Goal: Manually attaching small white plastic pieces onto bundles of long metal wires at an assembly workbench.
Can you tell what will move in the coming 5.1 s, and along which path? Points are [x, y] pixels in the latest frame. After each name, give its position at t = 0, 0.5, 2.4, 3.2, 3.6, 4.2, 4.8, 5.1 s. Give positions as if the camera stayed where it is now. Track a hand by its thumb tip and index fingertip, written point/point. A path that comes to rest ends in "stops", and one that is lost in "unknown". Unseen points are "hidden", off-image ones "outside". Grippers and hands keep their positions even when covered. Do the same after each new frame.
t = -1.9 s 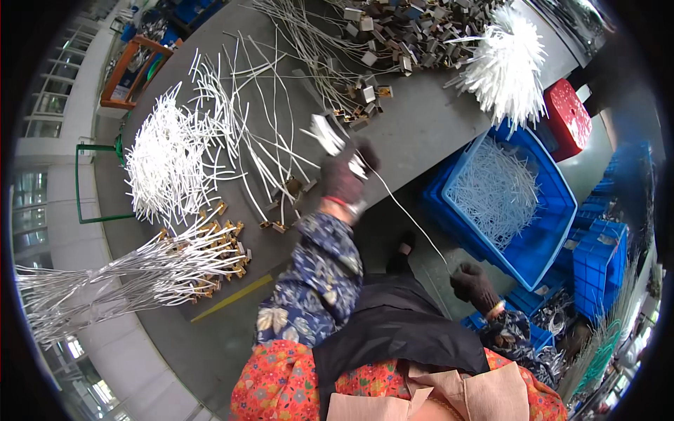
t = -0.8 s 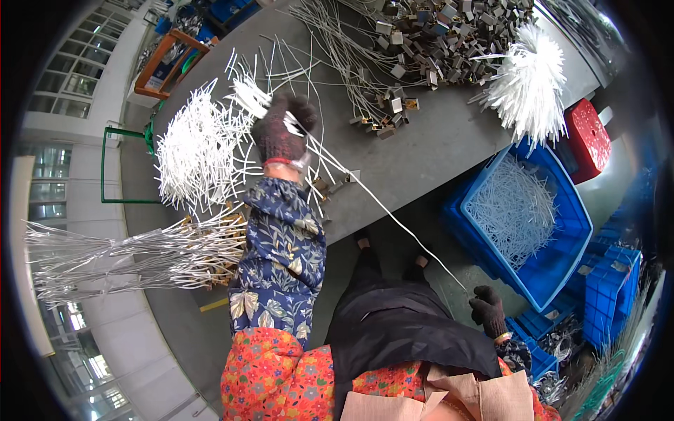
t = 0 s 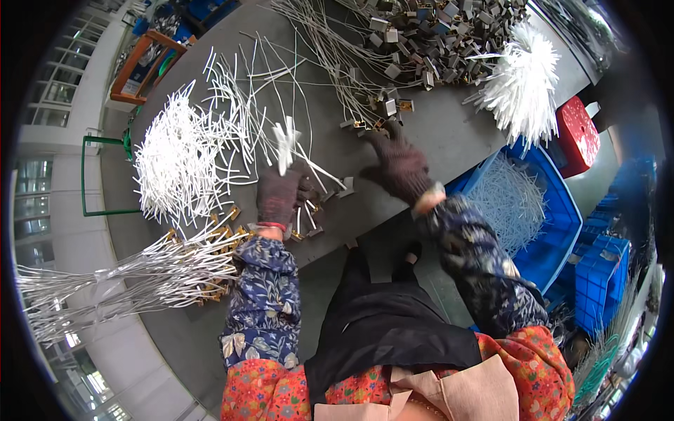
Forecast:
bunch of short white plastic sleeves: [285, 145] [347, 139] [326, 165] [373, 166] [320, 112] [344, 133] [293, 101] [410, 182]
long metal wire with bracket: hidden [412, 206] [336, 179] hidden hidden hidden hidden hidden
long metal wire with bracket: hidden hidden hidden [390, 151] [402, 151] [411, 228] [409, 221] [417, 201]
left hand: [316, 163]/[314, 174] [368, 139]/[377, 145] [344, 173]/[345, 178] [389, 167]/[398, 172] [343, 124]/[347, 136] [363, 129]/[373, 136] [320, 96]/[334, 99] [418, 194]/[425, 197]
right hand: [374, 167]/[385, 143] [447, 303]/[449, 301] [401, 244]/[404, 224] [431, 210]/[434, 208] [451, 214]/[447, 215] [471, 325]/[472, 327] [484, 306]/[483, 310] [476, 298]/[475, 303]

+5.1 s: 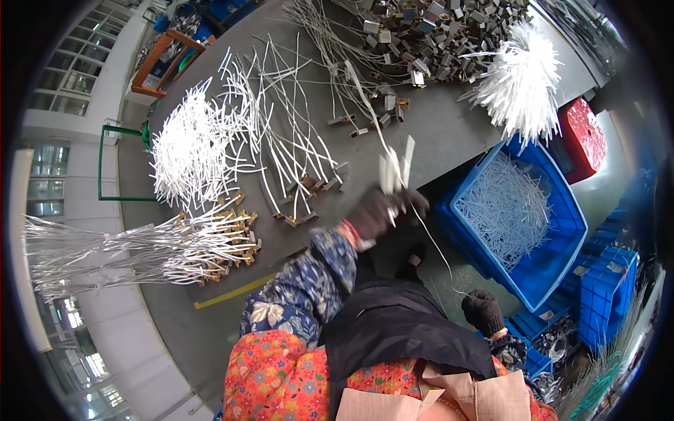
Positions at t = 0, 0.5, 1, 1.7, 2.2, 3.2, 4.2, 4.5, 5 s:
bunch of short white plastic sleeves: [393, 174] [234, 124] [303, 156] [305, 148] [334, 156] [373, 174] [269, 162] [314, 155] [311, 146]
long metal wire with bracket: [405, 195] [354, 220] [356, 192] [293, 150] hidden hidden hidden hidden hidden
long metal wire with bracket: hidden hidden hidden hidden [353, 143] [388, 195] [338, 194] [302, 148] hidden
left hand: [399, 184]/[409, 189] [246, 119]/[260, 116] [325, 180]/[332, 172] [306, 164]/[303, 163] [351, 152]/[363, 154] [369, 174]/[379, 168] [309, 166]/[315, 163] [323, 172]/[322, 177] [335, 150]/[348, 155]
right hand: [468, 298]/[468, 303] [464, 298]/[464, 304] [461, 295]/[463, 299] [365, 183]/[362, 161] [404, 216]/[408, 212] [461, 291]/[461, 296] [453, 279]/[454, 283] [352, 204]/[350, 186] [373, 184]/[373, 177]

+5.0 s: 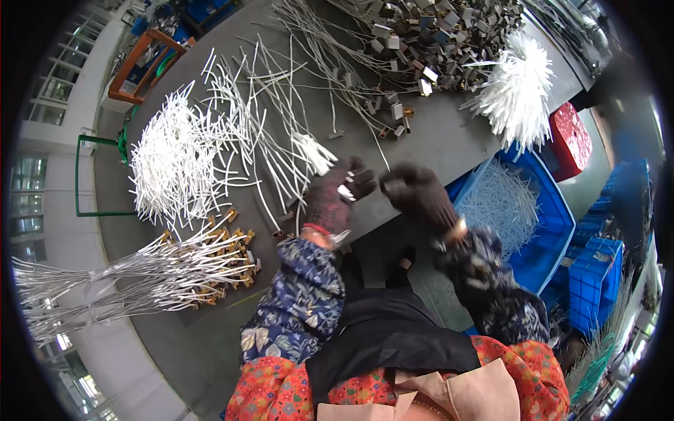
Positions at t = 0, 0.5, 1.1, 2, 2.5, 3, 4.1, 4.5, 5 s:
bunch of short white plastic sleeves: [317, 157] [304, 120] [372, 185] [287, 156] [291, 161] [331, 152] [311, 173] [303, 177] [308, 184]
long metal wire with bracket: [363, 118] [395, 222] [392, 195] hidden hidden hidden hidden hidden hidden
long metal wire with bracket: hidden hidden hidden [329, 112] [338, 113] [388, 195] [383, 286] [379, 290] [394, 277]
left hand: [344, 163]/[356, 167] [336, 115]/[346, 119] [377, 206]/[378, 198] [303, 152]/[322, 157] [317, 161]/[328, 170] [354, 148]/[367, 155] [339, 167]/[350, 168] [336, 180]/[348, 180] [338, 178]/[349, 175]
right hand: [384, 198]/[382, 190] [462, 322]/[466, 319] [459, 306]/[464, 301] [357, 174]/[359, 169] [352, 169]/[347, 156] [456, 279]/[451, 282] [470, 330]/[471, 329] [474, 330]/[474, 330] [476, 330]/[478, 331]

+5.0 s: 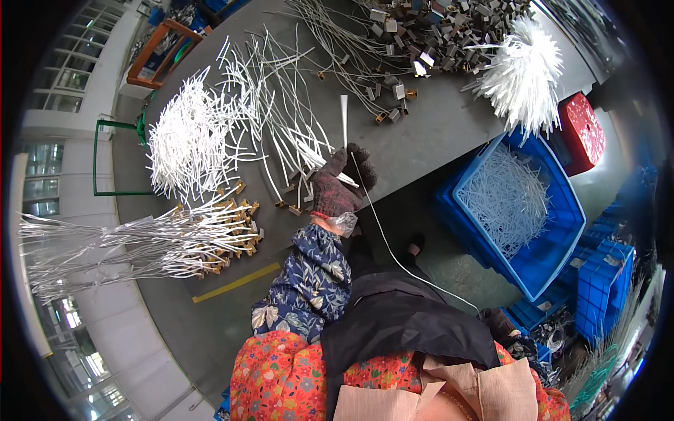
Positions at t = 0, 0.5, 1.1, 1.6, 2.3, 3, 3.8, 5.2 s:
bunch of short white plastic sleeves: [312, 156] [310, 138] [296, 139] [303, 140] [341, 147] [285, 140] [339, 107] [293, 128]
long metal wire with bracket: [390, 250] [387, 241] [377, 242] [377, 242] [363, 160] hidden hidden hidden
long metal wire with bracket: hidden hidden hidden hidden hidden [329, 81] [410, 205] [377, 194]
left hand: [340, 152]/[352, 149] [336, 135]/[352, 132] [323, 135]/[340, 130] [336, 140]/[349, 137] [367, 156]/[369, 160] [316, 138]/[331, 142] [360, 115]/[367, 120] [333, 149]/[334, 144]
right hand: [477, 322]/[479, 323] [481, 320]/[484, 323] [478, 322]/[479, 323] [474, 324]/[475, 326] [441, 261]/[442, 262] [378, 134]/[386, 134] [464, 331]/[463, 328] [453, 282]/[455, 279]

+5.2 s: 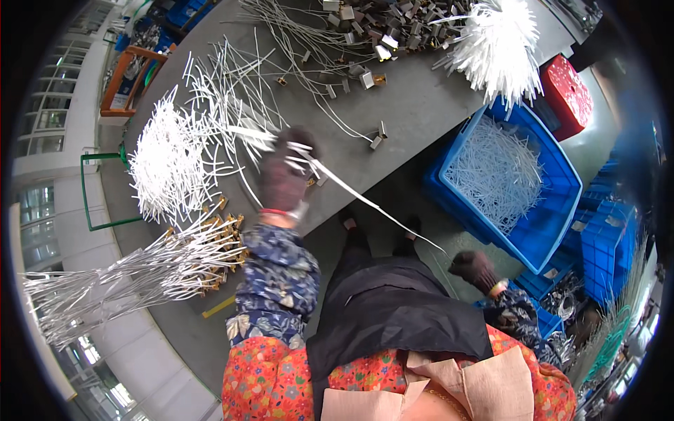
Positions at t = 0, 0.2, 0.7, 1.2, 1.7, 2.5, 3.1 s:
bunch of short white plastic sleeves: [258, 140] [289, 145] [286, 131] [295, 96] [242, 86] [271, 99] [241, 104]
long metal wire with bracket: [353, 194] [302, 160] hidden hidden hidden hidden hidden
long metal wire with bracket: hidden hidden [307, 88] [390, 191] [373, 188] [376, 183] [368, 190]
left hand: [302, 154]/[303, 148] [307, 151]/[316, 154] [312, 132]/[322, 136] [319, 98]/[332, 103] [264, 80]/[283, 81] [300, 106]/[313, 110] [262, 98]/[277, 101]
right hand: [450, 267]/[452, 264] [387, 213]/[388, 190] [365, 151]/[365, 140] [467, 300]/[469, 289] [462, 293]/[463, 282] [466, 281]/[468, 271] [470, 283]/[473, 274]

